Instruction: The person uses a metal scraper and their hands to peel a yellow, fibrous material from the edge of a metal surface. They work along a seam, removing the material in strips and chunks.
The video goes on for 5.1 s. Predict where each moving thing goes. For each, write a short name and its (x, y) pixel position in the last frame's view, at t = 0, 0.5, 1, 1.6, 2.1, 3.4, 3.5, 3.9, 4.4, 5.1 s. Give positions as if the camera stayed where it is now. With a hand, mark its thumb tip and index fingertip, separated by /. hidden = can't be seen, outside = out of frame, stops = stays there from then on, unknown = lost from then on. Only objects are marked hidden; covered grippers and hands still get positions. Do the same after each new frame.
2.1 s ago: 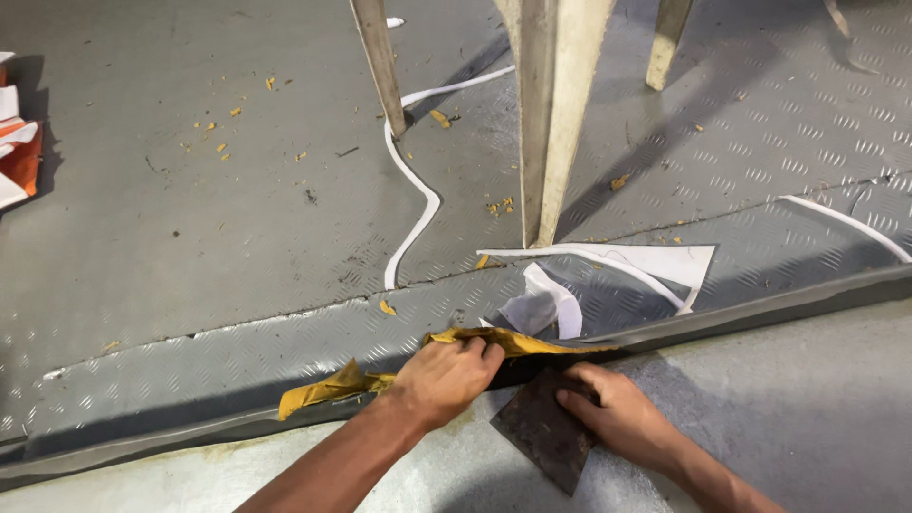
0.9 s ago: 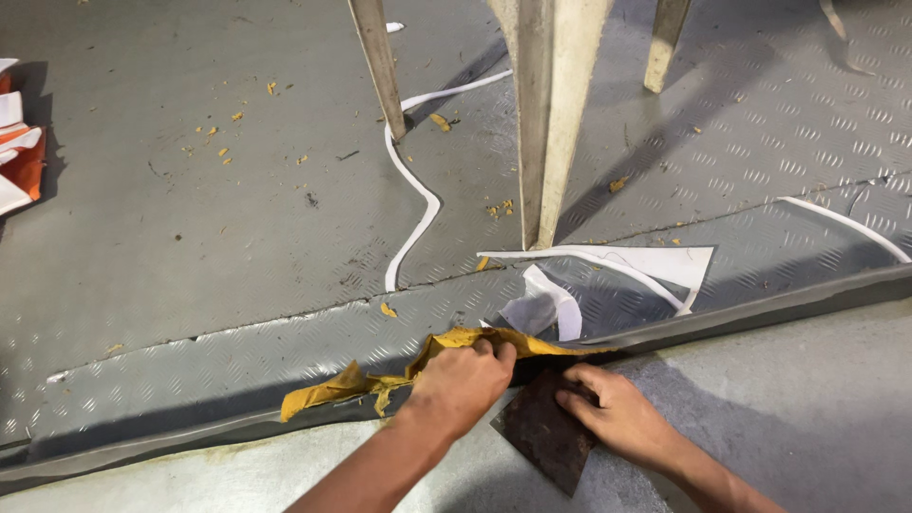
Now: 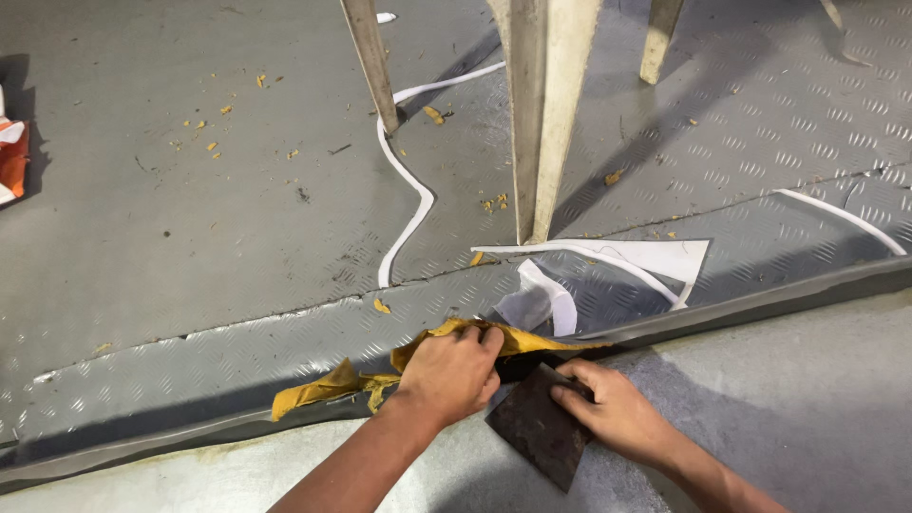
yellow fibrous strip: (473, 326) (493, 332) (488, 329) (480, 334) (479, 330) (488, 334) stops
left hand: (487, 371)/(484, 343) (475, 373)/(479, 347) (491, 363)/(485, 349) (467, 365)/(468, 356) (486, 367)/(472, 352) (473, 363)/(468, 357) (477, 363)/(470, 354) (479, 369)/(467, 361) (470, 363)/(464, 359) (473, 364)/(468, 362)

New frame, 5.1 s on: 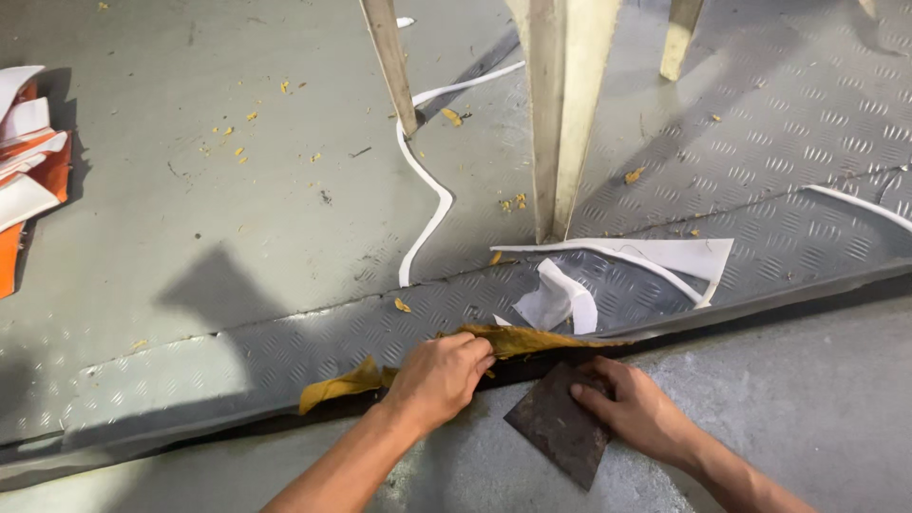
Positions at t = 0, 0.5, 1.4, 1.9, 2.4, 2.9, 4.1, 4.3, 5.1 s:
dark flat metal scraper: (561, 423) (550, 390) (526, 367) (525, 366) (525, 363) (520, 364) (524, 362) (522, 363) (510, 369)
yellow fibrous strip: (499, 336) (495, 337) (488, 336) (488, 335) (484, 342) (464, 349) (458, 350) stops
left hand: (490, 363)/(484, 360) (489, 365)/(482, 357) (490, 368)/(481, 362) (490, 368)/(479, 362) (490, 358)/(471, 336) (484, 366)/(495, 371) stops
right hand: (575, 391)/(577, 375) (572, 398)/(555, 363) (573, 393)/(529, 361) (570, 395)/(528, 361) (568, 399)/(521, 364) (575, 396)/(532, 361) (573, 391)/(540, 354) (577, 393)/(537, 355) (572, 398)/(527, 363)

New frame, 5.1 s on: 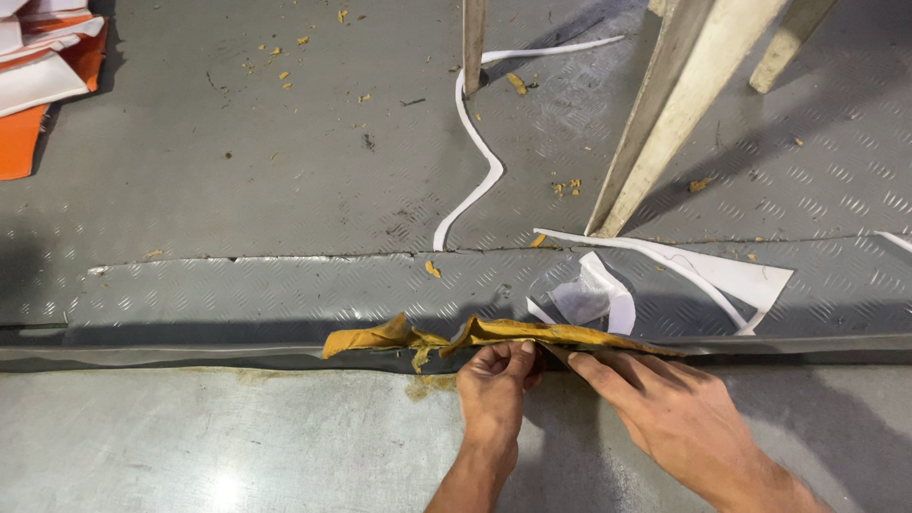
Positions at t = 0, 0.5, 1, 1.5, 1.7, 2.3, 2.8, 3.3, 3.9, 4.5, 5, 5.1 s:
left hand: (526, 340)/(534, 348) (527, 341)/(534, 350) (526, 341)/(533, 350) (517, 344)/(525, 348) (520, 342)/(528, 345) (528, 343)/(531, 344) (529, 342)/(532, 347) (522, 345)/(530, 347) (521, 349)/(533, 353) (539, 359)/(550, 364) stops
right hand: (621, 397)/(583, 354) (623, 399)/(578, 354) (622, 401)/(577, 351) (624, 399)/(574, 351) (640, 408)/(587, 355) (620, 394)/(572, 349) (624, 395)/(568, 346) (624, 397)/(556, 352) (632, 402)/(567, 354) (627, 395)/(566, 355) stops

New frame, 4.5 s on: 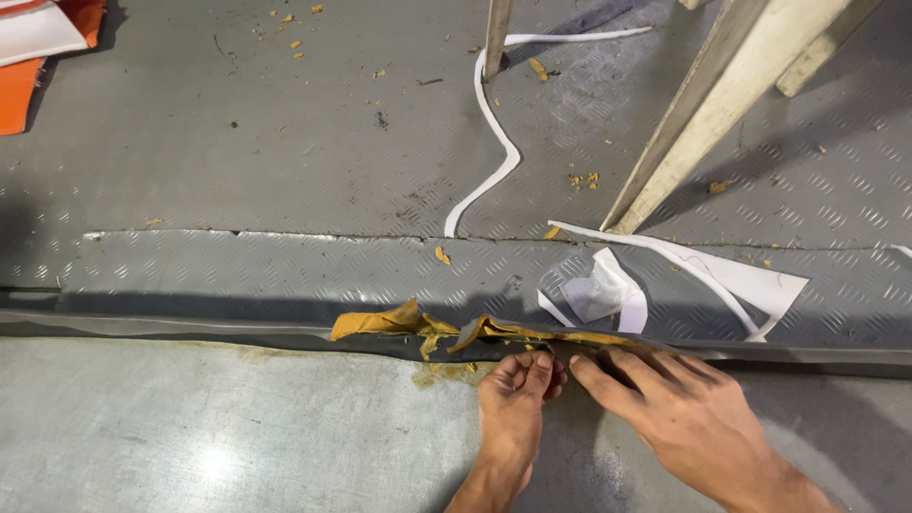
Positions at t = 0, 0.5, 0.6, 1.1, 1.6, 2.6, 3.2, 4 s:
dark flat metal scraper: (569, 352) (569, 353) (570, 350) (570, 352) (568, 351) (594, 411) (596, 420) (596, 420)
left hand: (546, 356)/(557, 362) (543, 354)/(553, 360) (541, 354)/(552, 360) (532, 349)/(543, 353) (528, 337)/(534, 350) (537, 341)/(534, 341) (537, 339)/(535, 347) (537, 340)/(543, 344)
right hand: (639, 398)/(581, 354) (642, 396)/(584, 353) (641, 395)/(583, 351) (641, 396)/(583, 352) (632, 390)/(575, 348) (596, 397)/(600, 356) (570, 347)/(568, 312) (559, 317)/(565, 307)

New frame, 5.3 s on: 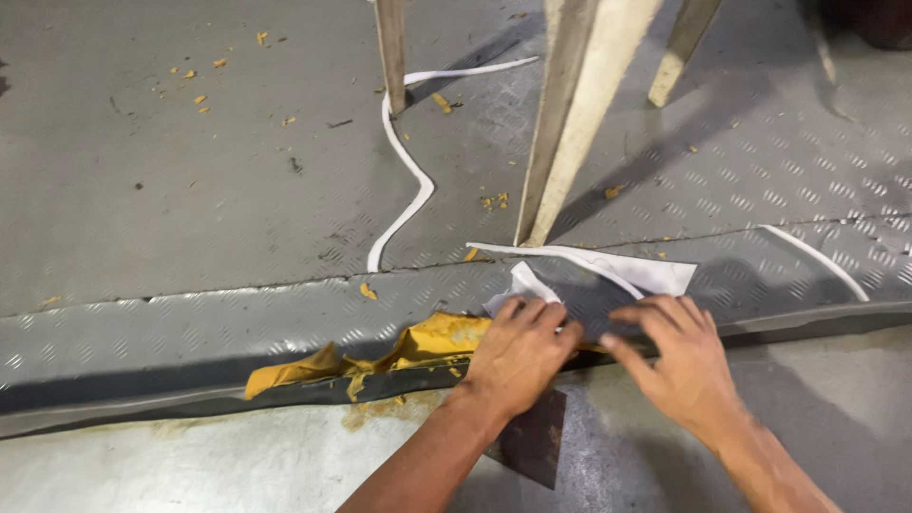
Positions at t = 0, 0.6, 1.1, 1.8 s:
yellow fibrous strip: (435, 339) (448, 326) (434, 331) (444, 333)
left hand: (564, 352)/(572, 330) (580, 348)/(575, 333) (578, 339)/(588, 329) (594, 347)/(609, 324)
right hand: (610, 341)/(619, 317) (627, 351)/(623, 332) (618, 357)/(620, 326) (634, 362)/(635, 356)

